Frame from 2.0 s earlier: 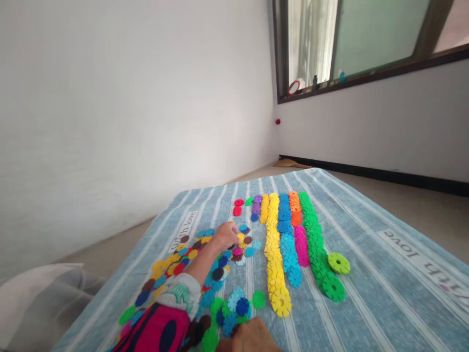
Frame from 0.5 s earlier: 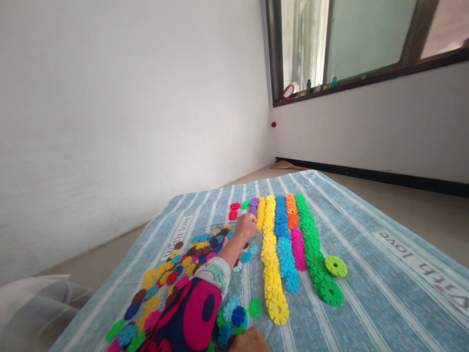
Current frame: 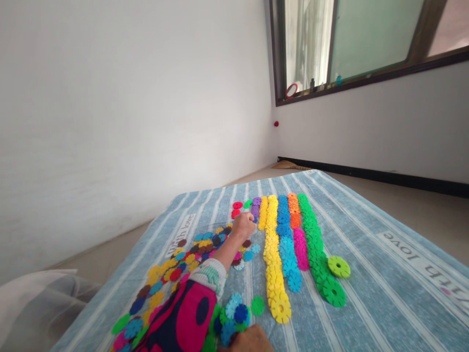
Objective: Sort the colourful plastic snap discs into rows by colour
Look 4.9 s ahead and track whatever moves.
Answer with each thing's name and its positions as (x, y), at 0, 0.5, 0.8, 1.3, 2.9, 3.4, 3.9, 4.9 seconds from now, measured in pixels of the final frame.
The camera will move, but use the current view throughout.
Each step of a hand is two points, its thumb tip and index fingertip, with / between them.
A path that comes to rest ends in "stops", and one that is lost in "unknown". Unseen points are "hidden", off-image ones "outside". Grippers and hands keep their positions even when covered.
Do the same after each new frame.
small yellow snap disc: (239, 242) (239, 242) (239, 243) (241, 241) (261, 229) stops
left hand: (251, 226)/(255, 225) (227, 245)/(231, 246) (237, 251)/(236, 255) (239, 253)/(237, 253) (259, 233)/(258, 231) (255, 231)/(256, 230) (244, 246)/(246, 249) (239, 258)/(237, 259)

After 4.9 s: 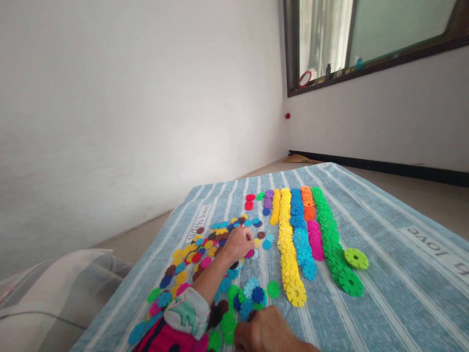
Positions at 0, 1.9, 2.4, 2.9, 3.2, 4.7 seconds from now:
small yellow snap disc: (244, 218) (245, 218) (243, 216) (254, 215) (274, 218) (274, 221)
left hand: (252, 244)/(251, 245) (245, 220)/(245, 219) (242, 219)/(244, 217) (254, 217)/(256, 216) (272, 221)/(275, 221) (274, 225)/(275, 220)

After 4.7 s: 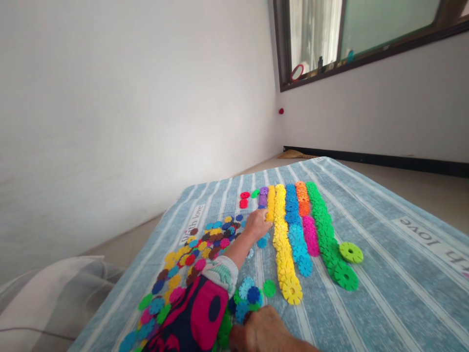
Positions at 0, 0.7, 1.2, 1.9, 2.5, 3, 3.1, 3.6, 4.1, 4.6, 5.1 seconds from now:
small yellow snap disc: hidden hidden (228, 219) (234, 242) (232, 245) (236, 245) (237, 245) (239, 246) (238, 246) (266, 226) (271, 221)
left hand: (269, 223)/(270, 218) (229, 220)/(228, 221) (228, 221)/(227, 220) (234, 242)/(234, 240) (230, 244)/(231, 244) (235, 245)/(237, 244) (235, 245)/(237, 245) (239, 250)/(237, 250) (239, 248)/(235, 247) (266, 229)/(263, 228) (271, 225)/(268, 224)

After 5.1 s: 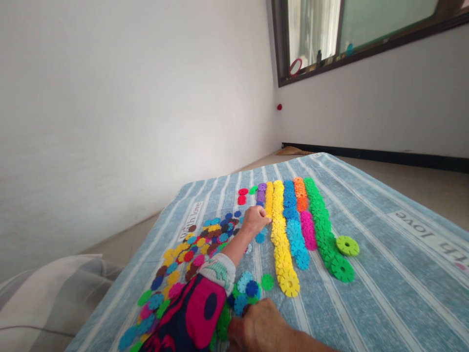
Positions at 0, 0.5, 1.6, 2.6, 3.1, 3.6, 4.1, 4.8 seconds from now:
small yellow snap disc: hidden hidden (234, 259) (234, 259) (234, 259) (234, 259) (237, 260) (265, 223)
left hand: (269, 221)/(266, 220) (267, 222)/(264, 220) (235, 233)/(234, 234) (227, 267)/(226, 273) (228, 262)/(232, 264) (229, 267)/(232, 262) (234, 261)/(231, 261) (263, 225)/(265, 226)

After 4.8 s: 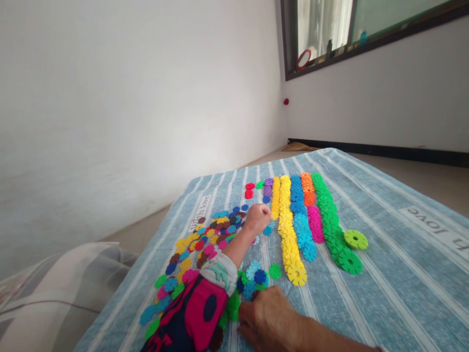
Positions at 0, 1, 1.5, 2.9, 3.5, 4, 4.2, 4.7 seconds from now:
left hand: (270, 218)/(271, 218) (272, 217)/(273, 215) (268, 227)/(268, 228) (248, 253)/(249, 256) (279, 289)/(280, 278) (278, 289)/(282, 285) (268, 279)/(270, 281) (271, 233)/(273, 235)
right hand: (245, 333)/(250, 330) (243, 329)/(248, 328) (243, 333)/(250, 331) (245, 329)/(251, 330) (248, 332)/(256, 344) unknown

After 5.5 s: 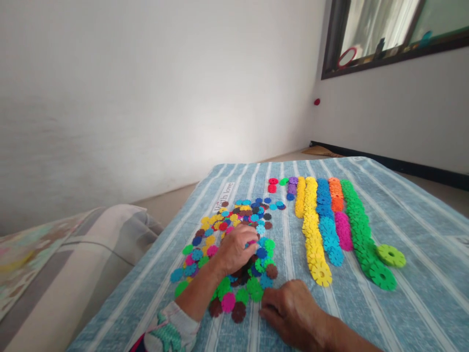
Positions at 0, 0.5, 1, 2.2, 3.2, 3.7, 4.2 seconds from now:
left hand: (256, 244)/(259, 246) (263, 259)/(265, 257) (260, 249)/(264, 250) (251, 238)/(261, 242) (265, 255)/(267, 250) (267, 254)/(267, 255) (264, 247)/(264, 234)

